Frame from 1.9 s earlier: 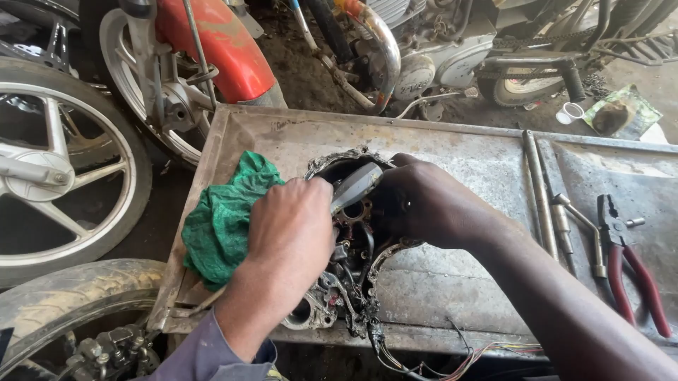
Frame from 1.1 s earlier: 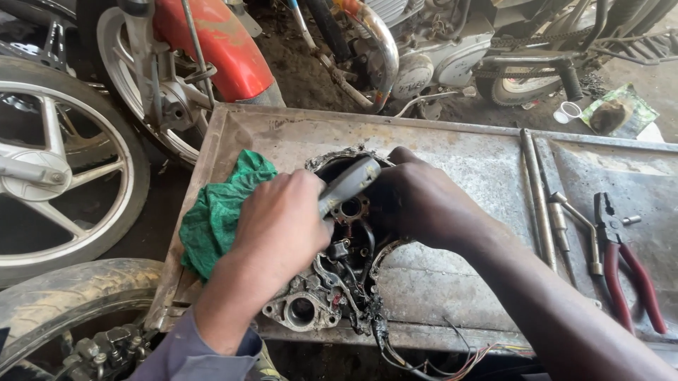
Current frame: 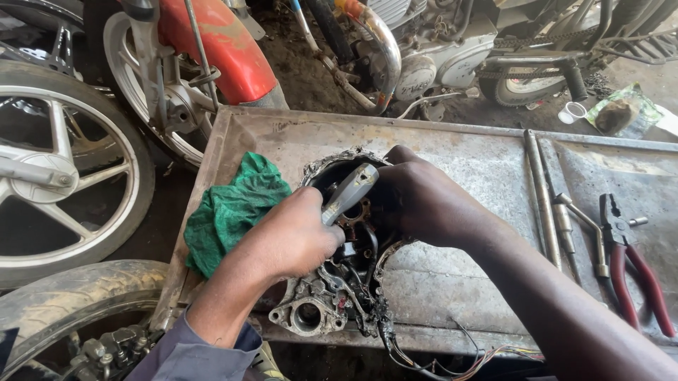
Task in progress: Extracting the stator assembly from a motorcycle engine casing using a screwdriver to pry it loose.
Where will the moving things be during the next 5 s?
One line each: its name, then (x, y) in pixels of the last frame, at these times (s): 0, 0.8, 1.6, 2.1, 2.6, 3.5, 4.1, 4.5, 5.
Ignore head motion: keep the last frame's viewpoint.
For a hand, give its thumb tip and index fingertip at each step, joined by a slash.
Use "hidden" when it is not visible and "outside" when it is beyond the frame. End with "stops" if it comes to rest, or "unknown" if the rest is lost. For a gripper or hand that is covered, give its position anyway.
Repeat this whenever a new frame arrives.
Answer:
grey-handled screwdriver: (332, 213) (334, 213) (297, 197) (306, 197) (316, 195) (293, 192) (297, 204) (303, 208) (309, 209)
stator with copper coils: (355, 212) (356, 212) (349, 206) (348, 201) (349, 197) (350, 190) (353, 197) (355, 205) (357, 205)
left hand: (338, 232)/(319, 226) (341, 228)/(320, 219) (326, 200)/(319, 213) (334, 183)/(316, 202) (350, 179)/(332, 191) (330, 178)/(306, 211) (337, 200)/(324, 220) (336, 210)/(308, 226) (333, 213)/(317, 234)
right hand: (381, 222)/(375, 202) (381, 218)/(375, 200) (367, 196)/(358, 187) (355, 194)/(356, 158) (324, 251)/(349, 220) (365, 189)/(368, 187) (368, 201)/(359, 205) (378, 199)/(368, 219) (384, 206)/(362, 193)

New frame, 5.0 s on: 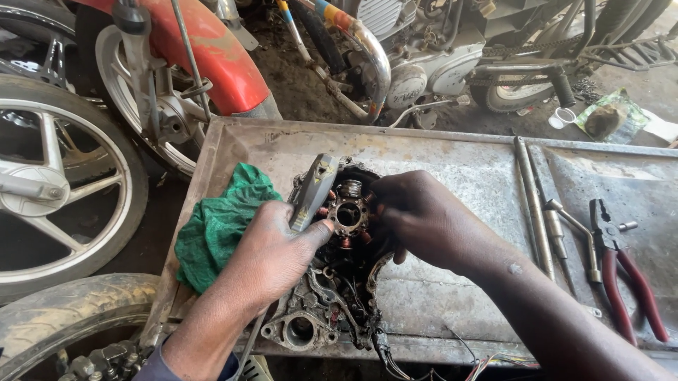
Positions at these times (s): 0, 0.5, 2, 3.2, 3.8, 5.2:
grey-handled screwdriver: (301, 220) (312, 227) (296, 225) (274, 222) (276, 217) (283, 206)
left hand: (325, 223)/(309, 245) (332, 241)/(326, 250) (311, 230)/(307, 254) (315, 227)/(286, 211) (317, 229)/(299, 219) (327, 217)/(295, 215)
right hand: (376, 216)/(354, 203) (369, 217)/(357, 194) (374, 234)/(354, 229) (351, 244)/(359, 211) (354, 243)/(359, 203) (356, 201)/(367, 206)

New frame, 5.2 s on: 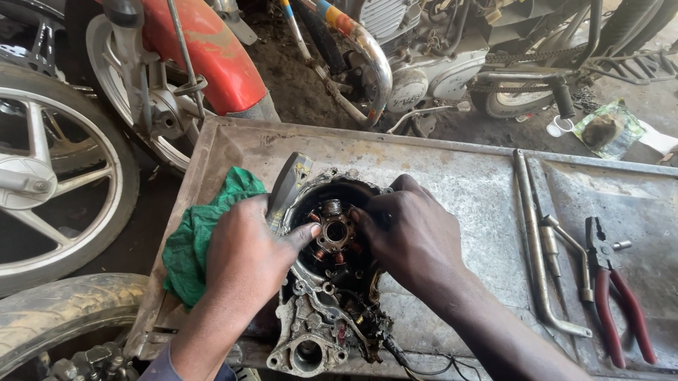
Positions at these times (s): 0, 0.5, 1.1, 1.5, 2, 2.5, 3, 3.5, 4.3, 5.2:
left hand: (320, 230)/(287, 226) (321, 230)/(286, 227) (319, 227)/(285, 229) (317, 226)/(285, 221) (320, 228)/(286, 229) (320, 224)/(285, 228) (322, 230)/(289, 215) (323, 230)/(289, 223) (323, 228)/(283, 219) (321, 219)/(289, 212)
right hand: (351, 214)/(362, 219) (350, 216)/(367, 229) (360, 220)/(366, 227) (368, 242)/(355, 208) (367, 243)/(352, 223) (367, 241)/(353, 218) (373, 240)/(339, 187) (352, 258)/(346, 195) (344, 255)/(350, 204) (347, 258)/(351, 204)

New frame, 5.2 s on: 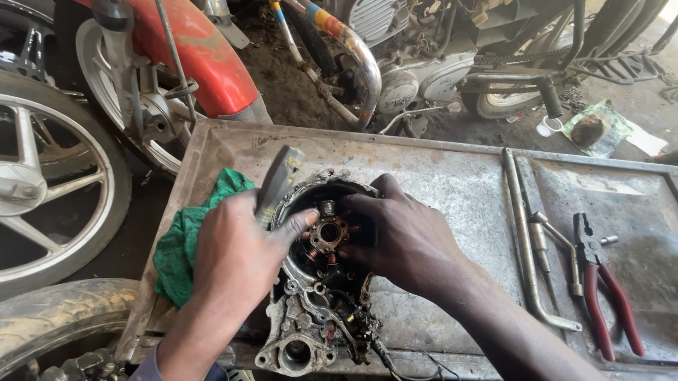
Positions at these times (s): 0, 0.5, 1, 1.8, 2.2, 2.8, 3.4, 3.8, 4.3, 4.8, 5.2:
grey-handled screwdriver: (265, 212) (254, 218) (278, 215) (253, 204) (228, 193) (255, 195) (251, 197) (250, 196) (249, 198) (244, 201) (249, 206)
small dark bolt: hidden hidden hidden (353, 202) (356, 184) (345, 194) (342, 213) (349, 209) (357, 205) (350, 215) (353, 206)
left hand: (312, 219)/(280, 212) (291, 185)/(263, 237) (300, 187)/(309, 224) (220, 164)/(266, 194) (171, 159)/(236, 182) (214, 158)/(266, 184) (210, 158)/(264, 190) (210, 158)/(263, 191) (209, 155)/(259, 194) (208, 155)/(257, 198) (217, 159)/(263, 204)
right hand: (339, 256)/(342, 203) (339, 240)/(333, 193) (304, 261)/(303, 246) (363, 205)/(335, 184) (368, 189)/(352, 180) (357, 204)/(329, 164) (354, 215)/(330, 211) (347, 266)/(318, 274) (357, 210)/(368, 210) (364, 215)/(343, 216) (350, 244)/(313, 239)

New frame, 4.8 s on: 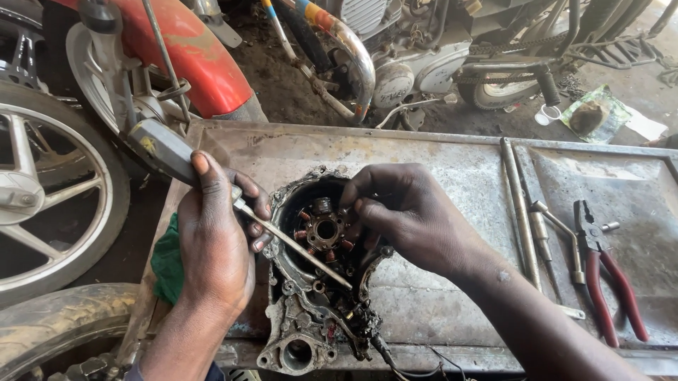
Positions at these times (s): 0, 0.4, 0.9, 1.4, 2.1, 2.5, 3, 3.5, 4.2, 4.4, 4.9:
grey-handled screwdriver: (237, 201) (243, 205) (246, 210) (239, 208) (254, 213) (244, 211) (213, 204) stops
small dark bolt: (345, 211) (348, 202) (352, 191) (356, 180) (345, 190) (358, 188) (343, 207) hidden hidden hidden hidden
left hand: (198, 155)/(250, 197) (207, 159)/(256, 203) (210, 159)/(257, 204) (201, 158)/(251, 203) (230, 164)/(269, 205) (209, 160)/(256, 201) (165, 154)/(221, 190) (163, 155)/(218, 192) (169, 157)/(223, 192) stops
right hand: (360, 210)/(339, 212) (346, 240)/(309, 236) (351, 260)/(298, 259) (365, 185)/(349, 174) (353, 193)/(321, 188) (366, 194)/(338, 192) (342, 216)/(342, 207) (341, 233)/(336, 228) (339, 231)/(323, 193) (342, 230)/(328, 217) (330, 216)/(347, 224)

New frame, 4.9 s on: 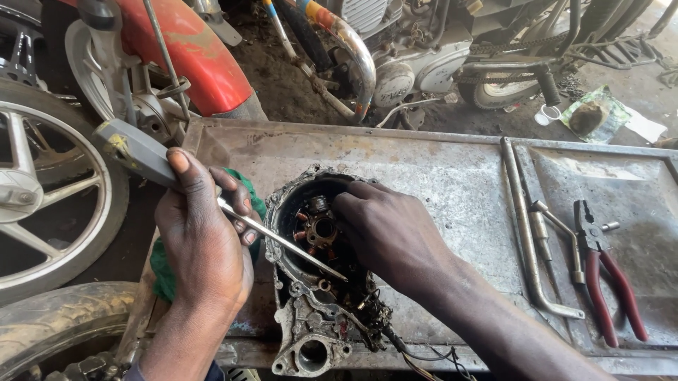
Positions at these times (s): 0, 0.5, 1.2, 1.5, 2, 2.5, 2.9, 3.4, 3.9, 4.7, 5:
grey-handled screwdriver: (220, 201) (218, 201) (219, 201) (220, 201) (227, 203) (228, 203) (232, 198) (280, 168) (345, 121) (354, 152) (353, 154)
left hand: (175, 154)/(225, 190) (169, 153)/(222, 190) (172, 153)/(224, 189) (172, 154)/(223, 188) (182, 155)/(234, 192) (183, 155)/(237, 190) (188, 152)/(244, 184) (234, 143)/(291, 143) (297, 214)/(326, 181) (337, 236)/(330, 200) (295, 238)/(318, 231)
right hand: (333, 215)/(350, 223) (337, 229)/(338, 210) (347, 227)/(342, 211) (347, 220)/(344, 213) (350, 221)/(346, 215) (349, 222)/(352, 223) (340, 213)/(361, 232) (324, 228)/(324, 237) (342, 189)/(341, 201) stops

